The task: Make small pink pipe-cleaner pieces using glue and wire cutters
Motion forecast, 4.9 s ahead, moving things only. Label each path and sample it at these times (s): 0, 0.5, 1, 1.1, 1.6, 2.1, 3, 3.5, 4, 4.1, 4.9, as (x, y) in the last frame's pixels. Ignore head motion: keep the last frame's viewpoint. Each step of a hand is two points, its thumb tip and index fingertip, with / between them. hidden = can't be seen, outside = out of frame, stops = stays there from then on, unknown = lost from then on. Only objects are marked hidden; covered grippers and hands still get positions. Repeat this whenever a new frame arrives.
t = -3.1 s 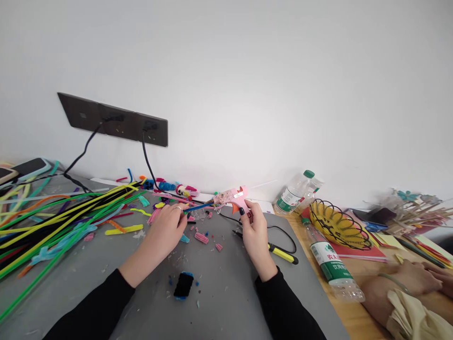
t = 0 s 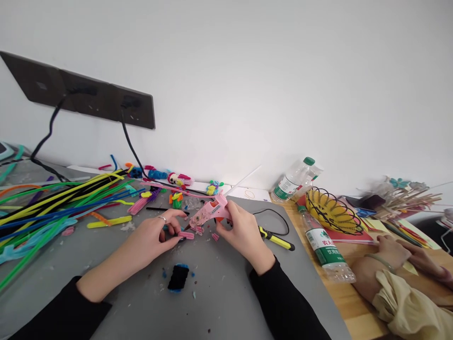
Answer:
right hand: (223, 220)/(225, 218) (223, 220)/(222, 218) (223, 220)/(221, 218) (222, 220)/(221, 218) (223, 219)/(221, 219) (223, 219)/(221, 218) (226, 219)/(222, 219) (228, 219)/(223, 218) (229, 219)/(223, 218) stops

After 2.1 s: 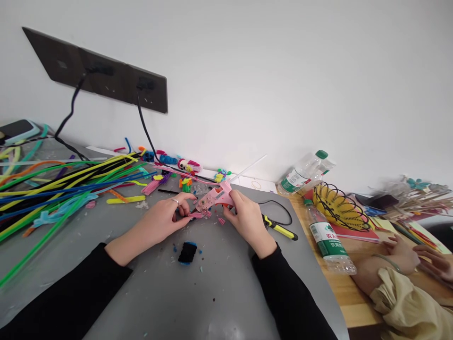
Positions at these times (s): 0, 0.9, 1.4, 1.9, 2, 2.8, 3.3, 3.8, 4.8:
pink hot glue gun: (216, 195) (217, 196) (218, 197) (218, 196) (218, 196) (221, 196) (221, 196) (222, 196) (245, 192)
right hand: (230, 205)/(227, 204) (232, 206)/(229, 205) (234, 206)/(229, 205) (235, 206)/(230, 205) (235, 206)/(229, 204) (238, 206)/(232, 205) (239, 205)/(232, 204) (240, 206)/(233, 204) (244, 195)/(246, 192)

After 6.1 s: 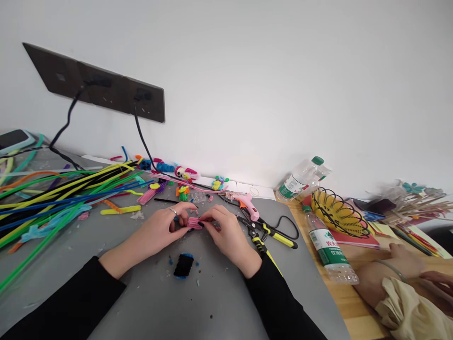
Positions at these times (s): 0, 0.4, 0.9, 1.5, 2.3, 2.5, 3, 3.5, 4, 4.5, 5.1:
left hand: (190, 224)/(196, 211) (189, 224)/(196, 211) (190, 223)/(196, 214) (189, 221)/(193, 222) (188, 219)/(192, 216) (189, 219)/(192, 218) (189, 219)/(192, 220) (190, 221)/(192, 224) (191, 221)/(191, 224) (190, 220)/(194, 217) (189, 222)/(194, 223)

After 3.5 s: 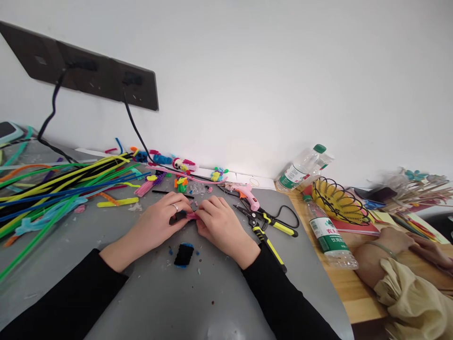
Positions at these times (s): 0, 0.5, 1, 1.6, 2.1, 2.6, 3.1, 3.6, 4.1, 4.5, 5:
long pink pipe cleaner: (185, 175) (185, 175) (185, 175) (185, 175) (185, 175) (185, 175) (185, 175) (188, 175) (190, 183) (201, 180) (201, 194)
left hand: (189, 212)/(191, 215) (190, 212)/(191, 215) (189, 211)/(193, 209) (188, 213)/(193, 214) (188, 214)/(193, 217) (190, 214)/(194, 219) (187, 215)/(195, 215) (186, 208)/(191, 207) (173, 185)/(175, 185) (159, 179)/(163, 184) (167, 183)/(170, 189)
right hand: (198, 217)/(198, 219) (198, 217)/(197, 219) (198, 217)/(197, 215) (199, 218)/(197, 216) (199, 218)/(196, 219) (198, 218)/(196, 220) (199, 220)/(197, 218) (205, 184)/(200, 183) (206, 183)/(202, 186) (220, 181)/(215, 175) (224, 175)/(224, 170)

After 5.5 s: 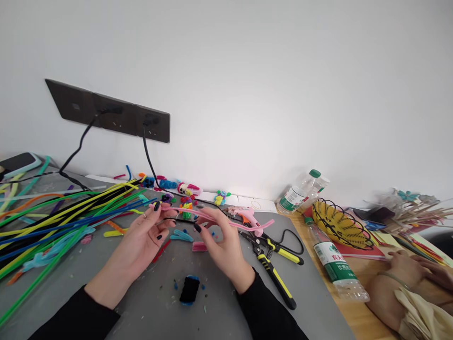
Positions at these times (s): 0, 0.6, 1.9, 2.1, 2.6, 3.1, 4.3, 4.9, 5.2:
long pink pipe cleaner: (212, 218) (220, 213) (209, 220) (210, 224) (209, 221) (202, 209) (203, 216) (202, 218) (204, 220)
left hand: (166, 203)/(165, 206) (186, 215)/(182, 219) (159, 205)/(159, 206) (157, 207)/(157, 206) (153, 209)/(158, 205) (150, 208)/(154, 203) stops
right hand: (203, 226)/(200, 210) (195, 222)/(191, 223) (226, 209)/(221, 210) (224, 209)/(220, 209) (225, 208)/(222, 210) (233, 206)/(229, 205) (224, 209)/(212, 201) (223, 204)/(227, 206) (220, 203)/(222, 192)

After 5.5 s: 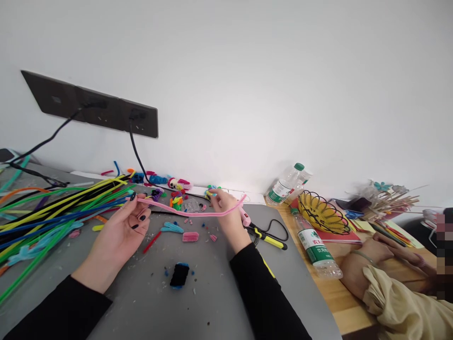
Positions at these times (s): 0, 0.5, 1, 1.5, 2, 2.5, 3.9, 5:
pink hot glue gun: (244, 216) (235, 204) (243, 195) (240, 199) stops
long pink pipe cleaner: (194, 214) (196, 219) (198, 221) (191, 198) (191, 228) (172, 210) (170, 214) (161, 220)
left hand: (138, 201)/(140, 194) (139, 200)/(142, 196) (141, 202)/(145, 196) (148, 197)/(147, 197) (171, 209)/(171, 207) (170, 212)/(167, 214) (167, 211)/(169, 212) (136, 205)/(129, 195)
right hand: (214, 196)/(207, 191) (237, 211)/(241, 209) (247, 205)/(252, 202) (211, 208)/(206, 200) (208, 202)/(200, 210) (187, 218)/(195, 245) (185, 234)/(200, 246) (176, 233)/(181, 244)

